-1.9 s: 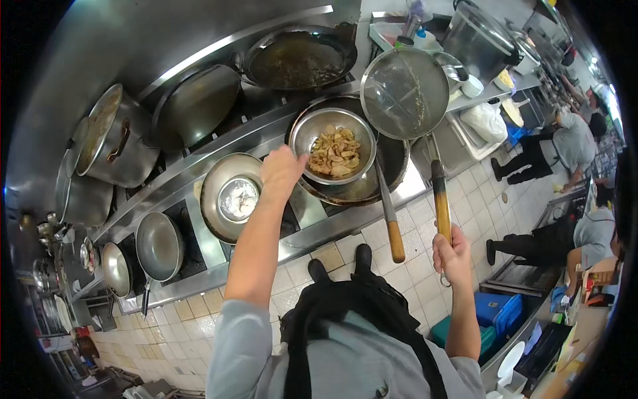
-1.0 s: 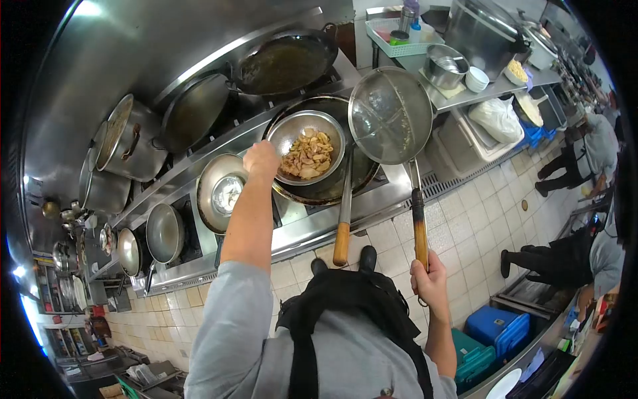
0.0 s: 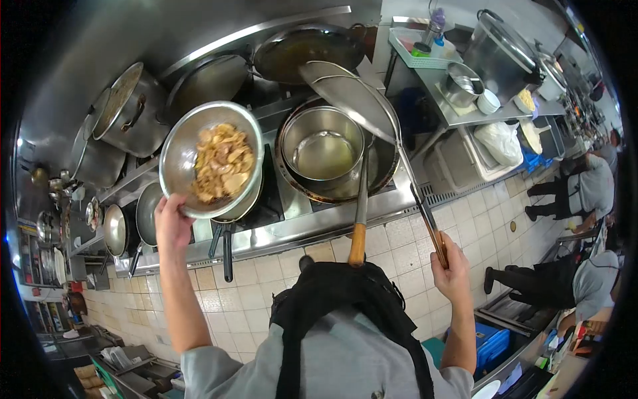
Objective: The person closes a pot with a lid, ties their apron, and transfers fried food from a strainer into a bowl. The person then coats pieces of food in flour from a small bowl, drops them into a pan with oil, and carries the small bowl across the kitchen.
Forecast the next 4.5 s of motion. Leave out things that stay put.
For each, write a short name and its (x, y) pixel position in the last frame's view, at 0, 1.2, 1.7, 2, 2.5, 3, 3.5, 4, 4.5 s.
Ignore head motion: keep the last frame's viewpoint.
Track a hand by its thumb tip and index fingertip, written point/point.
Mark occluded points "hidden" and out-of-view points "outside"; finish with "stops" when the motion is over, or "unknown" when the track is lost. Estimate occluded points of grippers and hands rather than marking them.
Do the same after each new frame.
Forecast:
mesh skimmer with wooden handle: (357, 105) (331, 147) (404, 71) (371, 42) (331, 25) (294, 41) (300, 36) (384, 64) (375, 115)
steel strainer bowl of fried food: (211, 160) (192, 189) (308, 142) (324, 143) stops
left hand: (181, 192)/(182, 186) (170, 227)/(167, 223) (281, 162)/(279, 163) (296, 167)/(279, 176) (205, 220)/(204, 221) (179, 229)/(179, 230) (212, 214)/(211, 217) (294, 142)/(278, 137) (287, 137)/(285, 135)
right hand: (435, 253)/(443, 230) (428, 254)/(424, 232) (437, 230)/(437, 218) (423, 187)/(421, 177) (333, 95)/(336, 94) (286, 95)/(288, 92) (308, 104)/(309, 100) (405, 205)/(407, 192) (401, 252)/(404, 234)

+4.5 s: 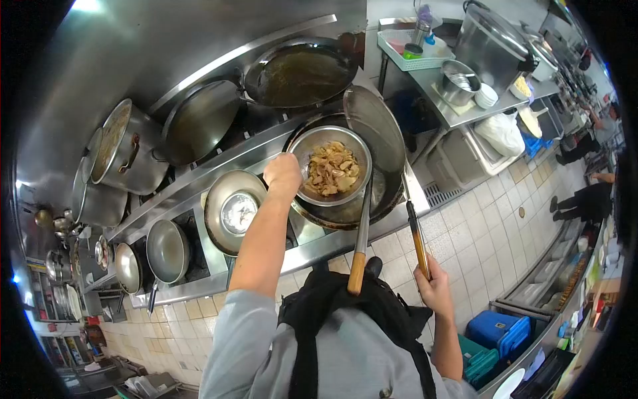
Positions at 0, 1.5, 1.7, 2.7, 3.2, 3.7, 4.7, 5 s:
mesh skimmer with wooden handle: (378, 132) (321, 156) stops
steel strainer bowl of fried food: (329, 166) (335, 200) (335, 200) (335, 200) (335, 200) hidden hidden hidden
pale yellow food piece: hidden hidden hidden (231, 208) (231, 208) (235, 210) (275, 97) (276, 93)
left hand: (291, 166)/(288, 164) (285, 299)/(284, 303) (242, 221)/(242, 221) (264, 317)/(262, 316) (199, 230)/(198, 230) (228, 212)/(223, 204) (255, 104)/(254, 98) (212, 177)/(214, 175)
right hand: (419, 270)/(419, 252) (404, 236)/(403, 235) (394, 235)/(400, 229) (385, 232)/(389, 226) (409, 258)/(409, 255) (468, 259)/(468, 254) (476, 272)/(477, 266) (488, 254)/(489, 245)

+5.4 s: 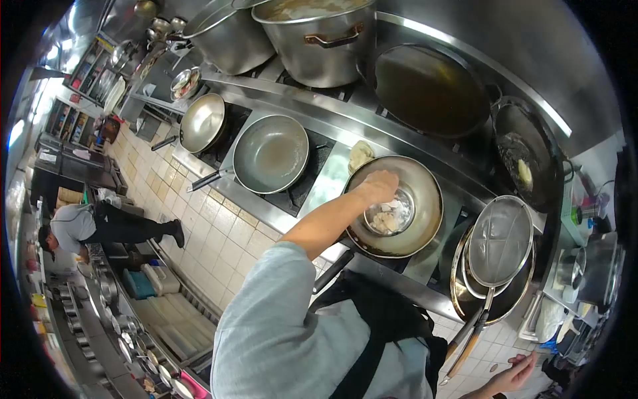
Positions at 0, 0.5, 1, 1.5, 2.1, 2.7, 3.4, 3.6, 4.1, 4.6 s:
small steel flour bowl: (390, 210) (422, 202) (479, 206) (491, 187) (489, 178) (489, 175) (489, 179) (490, 178) (490, 175) (496, 180)
pale yellow food piece: (384, 221) (384, 221) (477, 213) (505, 191) (540, 172) (573, 166) stops
white flour-coated food piece: hidden hidden hidden hidden hidden (537, 173) (555, 151) (565, 133) (543, 159) (568, 152)
left hand: (386, 187)/(387, 180) (405, 190)/(411, 170) (467, 205)/(481, 180) (480, 186)/(487, 164) (480, 179)/(484, 157) (483, 181)/(486, 154) (479, 181)/(482, 152) (478, 180)/(481, 153) (481, 178)/(482, 151) (490, 189)/(493, 159)
right hand: (530, 357)/(536, 348) (517, 288)/(520, 279) (494, 228)/(502, 202) (513, 200)/(514, 181) (536, 184)/(539, 169) (491, 192)/(493, 176) (510, 176)/(509, 169) (520, 165)/(519, 160) (533, 162)/(531, 160) (501, 186)/(505, 174)

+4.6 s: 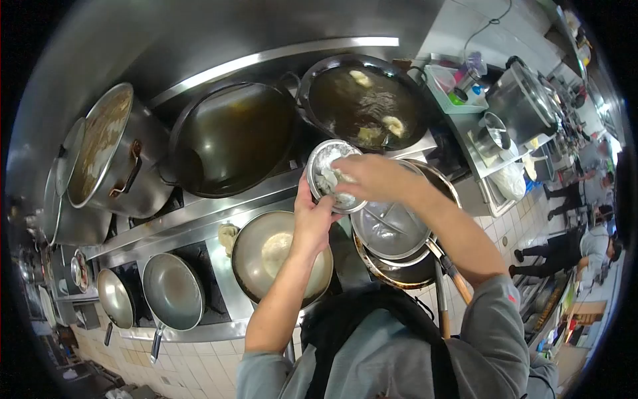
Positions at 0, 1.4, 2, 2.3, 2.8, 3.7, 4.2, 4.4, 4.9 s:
white flour-coated food piece: (332, 176) (344, 131) (344, 131) (344, 131) (344, 131) (344, 131) (344, 131) (344, 131) hidden
white flour-coated food piece: hidden (326, 188) (349, 143) (379, 136) (369, 135) (369, 135) (369, 135) (369, 135) hidden
white flour-coated food piece: hidden hidden hidden hidden (339, 168) (388, 136) (388, 139) (388, 139) hidden
left hand: (335, 194)/(318, 162) (329, 203)/(313, 170) (329, 198)/(314, 167) (322, 197)/(310, 168) (330, 200)/(317, 166) (317, 196)/(306, 168) (331, 200)/(317, 167) (326, 204)/(313, 170) (327, 206)/(311, 172)
right hand: (343, 182)/(339, 166) (338, 193)/(333, 180) (357, 139)/(353, 131) (381, 131)/(378, 125) (350, 176)/(342, 163) (396, 130)/(395, 125) (354, 186)/(351, 180) (354, 185)/(352, 179) (340, 190)/(339, 177)

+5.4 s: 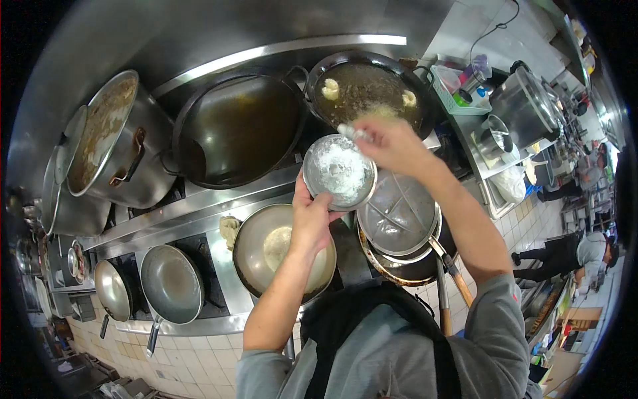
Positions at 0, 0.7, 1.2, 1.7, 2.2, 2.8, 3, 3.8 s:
small steel flour bowl: (339, 173) (265, 261) (279, 379) outside outside outside outside outside
white flour-coated food piece: (351, 132) (393, 118) hidden hidden hidden hidden hidden hidden
left hand: (331, 193)/(315, 159) (264, 292)/(237, 263) outside/(258, 388) outside outside outside outside outside
right hand: (359, 142)/(358, 131) (435, 117)/(436, 92) (402, 163)/(387, 145) (247, 368)/(234, 360) outside outside outside outside

